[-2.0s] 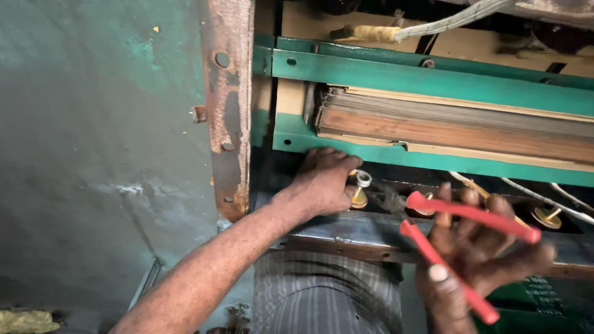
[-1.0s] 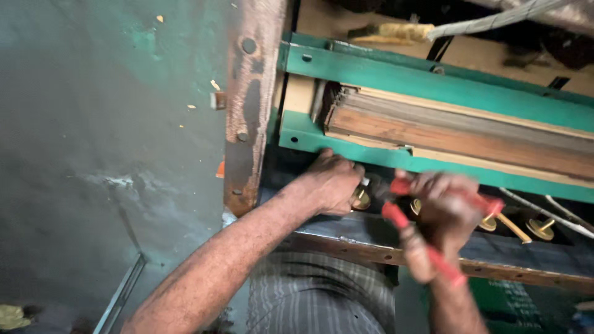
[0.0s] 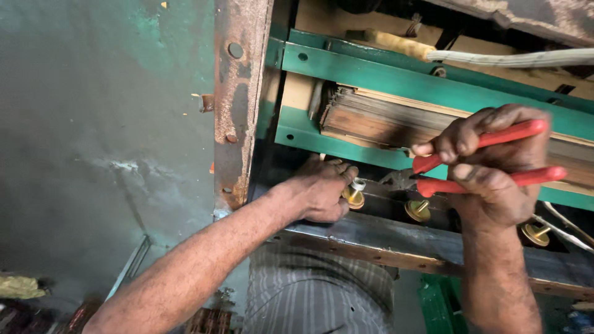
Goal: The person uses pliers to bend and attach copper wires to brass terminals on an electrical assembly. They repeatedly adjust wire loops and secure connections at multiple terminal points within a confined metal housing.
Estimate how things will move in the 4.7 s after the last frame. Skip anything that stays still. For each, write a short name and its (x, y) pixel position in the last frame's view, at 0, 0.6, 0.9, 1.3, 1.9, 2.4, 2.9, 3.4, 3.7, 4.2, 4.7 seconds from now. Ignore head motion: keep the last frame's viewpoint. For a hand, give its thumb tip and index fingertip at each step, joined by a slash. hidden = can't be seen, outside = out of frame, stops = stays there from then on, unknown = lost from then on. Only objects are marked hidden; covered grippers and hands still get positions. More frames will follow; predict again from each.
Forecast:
red-handled pliers: (464, 169) (438, 140) (413, 156) (476, 158) (479, 161) (420, 176) (473, 189) (434, 154) (439, 144) (382, 141) (388, 141)
left hand: (344, 203)/(351, 171) (350, 213)/(350, 179) (351, 221)/(350, 178) (363, 234)/(351, 179) (363, 241)/(353, 180) (361, 238)/(349, 177) (363, 238)/(354, 181) (352, 233)/(337, 180) (355, 236)/(340, 181) (355, 233)/(345, 183) (358, 233)/(352, 195)
right hand: (452, 172)/(477, 138) (434, 130)/(449, 95) (416, 142)/(430, 123) (431, 157)/(448, 132) (441, 159)/(459, 148) (413, 171)/(439, 147) (425, 177)/(454, 159) (408, 156)/(428, 137) (397, 147)/(416, 115) (381, 142)/(393, 120) (381, 135)/(393, 124)

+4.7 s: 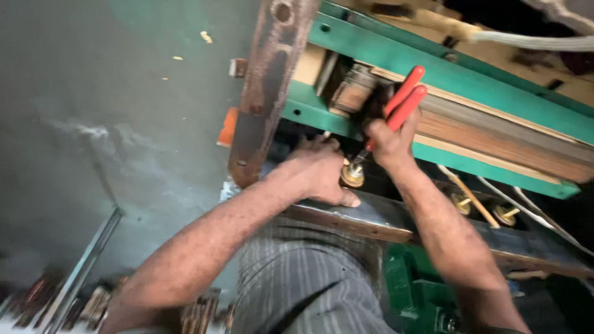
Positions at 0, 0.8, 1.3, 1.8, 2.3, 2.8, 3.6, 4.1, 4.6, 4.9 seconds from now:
red-handled pliers: (387, 121) (530, 246) (513, 275) (570, 285) (550, 272) (507, 256) (506, 253) (494, 279) (474, 260) (480, 258)
paper-wrapped wire lead with looped end: (345, 162) (351, 157) (340, 145) (341, 148) stops
paper-wrapped flat wire lead: (469, 195) (469, 195) (469, 195) (469, 195) (469, 195) (471, 179) (471, 168) (449, 141) (428, 148) (411, 139)
left hand: (354, 207)/(347, 172) (349, 148)/(360, 133) (340, 132)/(343, 127) (325, 108)/(321, 100) (451, 173)/(449, 147) (436, 160)/(439, 153) (468, 135)/(472, 131) (421, 142)/(424, 132) (403, 138)/(405, 126) (391, 133)/(384, 124)
right hand: (381, 114)/(394, 104) (510, 218)/(561, 218) (519, 269)/(549, 258) (592, 289)/outside (575, 278)/outside (527, 256)/(536, 239) (532, 251)/(532, 236) (495, 276)/(542, 266) (470, 254)/(508, 242) (473, 251)/(506, 237)

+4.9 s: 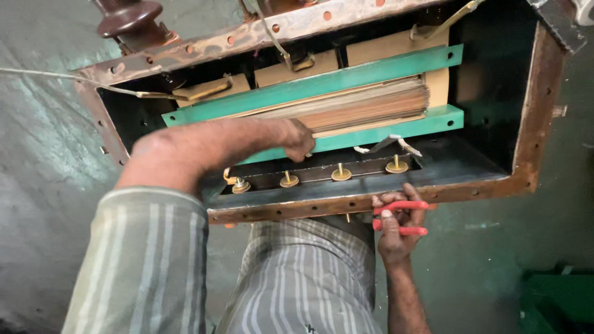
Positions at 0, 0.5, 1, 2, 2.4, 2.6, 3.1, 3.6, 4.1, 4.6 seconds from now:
red-handled pliers: (397, 217) (384, 210) (338, 142) (313, 140) (310, 131) (327, 144) (316, 141) (317, 138) (326, 136) (305, 149)
paper-wrapped flat wire lead: (307, 152) (309, 163) (298, 169) (314, 167) (316, 167) (309, 169) (312, 170) (308, 170) (306, 160) (305, 159)
left hand: (298, 156)/(296, 153) (306, 172)/(302, 170) (284, 162)/(282, 156) (316, 183)/(313, 180) (311, 170)/(309, 173) (294, 169)/(300, 168) (317, 184)/(316, 178) (309, 184)/(314, 172) (300, 164)/(300, 158) (294, 168)/(293, 157)
right hand: (386, 213)/(409, 187) (375, 206)/(386, 171) (336, 158)/(354, 93) (305, 142)/(297, 134) (299, 141)/(293, 122) (331, 156)/(326, 114) (312, 144)/(311, 132) (308, 138)/(305, 128) (326, 135)/(325, 121) (311, 166)/(321, 101)

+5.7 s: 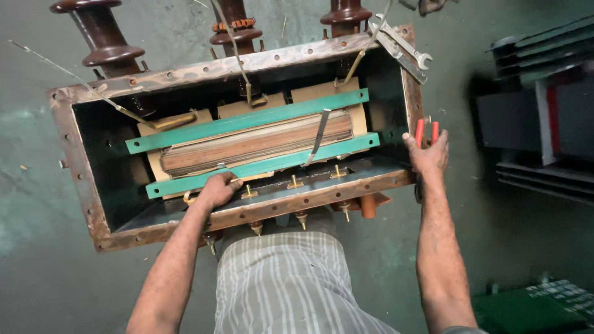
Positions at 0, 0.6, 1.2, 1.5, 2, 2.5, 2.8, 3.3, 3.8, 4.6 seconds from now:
flat steel knife: (399, 54) (397, 44) (332, 202) (273, 174) (263, 184) (253, 194) (273, 181) (257, 184) (274, 180) (263, 182)
paper-wrapped flat wire lead: (254, 177) (264, 178) (273, 182) (272, 185) (276, 185) (279, 184) (273, 188) stops
left hand: (242, 181)/(236, 180) (252, 178)/(247, 180) (264, 185)/(260, 191) (264, 194)/(264, 201) (292, 178)/(294, 179) (253, 199)/(247, 194) (262, 201)/(256, 187) (271, 198)/(256, 177) (270, 196)/(255, 168) (272, 199)/(263, 166)
right hand: (406, 135)/(449, 127) (393, 60)/(409, 42) (342, 208)/(346, 199) (288, 184)/(289, 174) (289, 185)/(292, 180) (270, 196)/(273, 192) (283, 188)/(290, 185) (271, 189)/(276, 187) (281, 191)/(287, 189) (279, 191)/(284, 188)

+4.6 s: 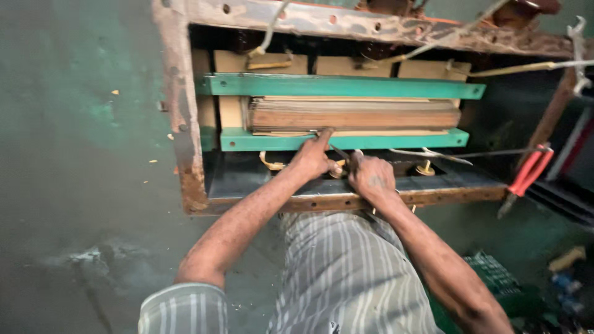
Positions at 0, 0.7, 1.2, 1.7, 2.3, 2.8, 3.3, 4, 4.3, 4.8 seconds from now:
flat steel knife: (345, 156) (353, 156) (338, 170) (377, 157) (335, 155) (335, 155) (335, 148) (398, 216) (368, 153) (346, 140)
left hand: (337, 169)/(331, 130) (336, 165)/(330, 128) (337, 172)/(334, 136) (341, 160)/(338, 168) (336, 179)/(334, 177) (317, 171)/(322, 165) (295, 171)/(293, 165) (333, 156)/(331, 149) (337, 149)/(337, 151) (335, 146)/(341, 148)
right hand: (353, 167)/(356, 163) (354, 167)/(356, 165) (350, 171)/(352, 169) (382, 162)/(383, 160) (334, 161)/(341, 161) (337, 169)/(337, 164) (342, 156)/(341, 147) (387, 224)/(396, 220) (360, 163)/(365, 158) (339, 153)/(343, 151)

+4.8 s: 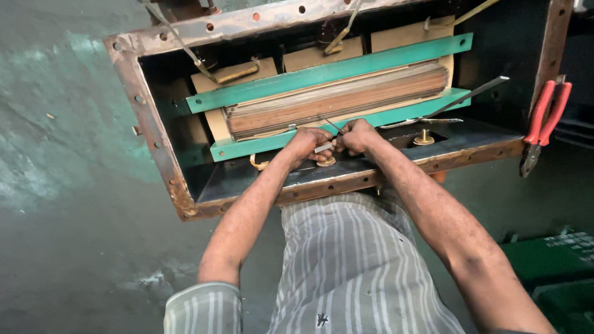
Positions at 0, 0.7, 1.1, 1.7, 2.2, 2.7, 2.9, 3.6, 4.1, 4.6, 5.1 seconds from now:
red-handled pliers: (543, 127) (543, 127) (543, 127) (543, 127) (543, 127) (543, 127) (543, 127) (543, 127) (532, 122) (547, 185) (374, 113)
flat steel knife: (338, 129) (335, 132) (343, 144) (450, 209) (490, 112) outside outside outside hidden hidden hidden
paper-wrapped flat wire lead: (328, 146) (329, 151) (335, 148) (340, 141) (332, 137) (329, 140) (327, 141) (322, 146) (322, 146) (324, 149) (333, 155)
left hand: (327, 137)/(334, 138) (340, 141)/(341, 145) (338, 143)/(346, 143) (340, 147)/(336, 143) (322, 141)/(321, 139) (314, 153)/(316, 150) (326, 152)/(320, 148) (303, 183)/(298, 186) (262, 251)/(256, 245) (304, 156)/(298, 153) (318, 164)/(316, 164)
right hand: (333, 143)/(338, 141) (337, 148)/(342, 143) (361, 148)/(362, 144) (429, 219)/(448, 204) (486, 128)/(514, 97) (510, 12)/outside (509, 13)/outside (512, 15)/outside (496, 119)/(553, 94) (534, 169)/(548, 160) (387, 120)/(373, 90)

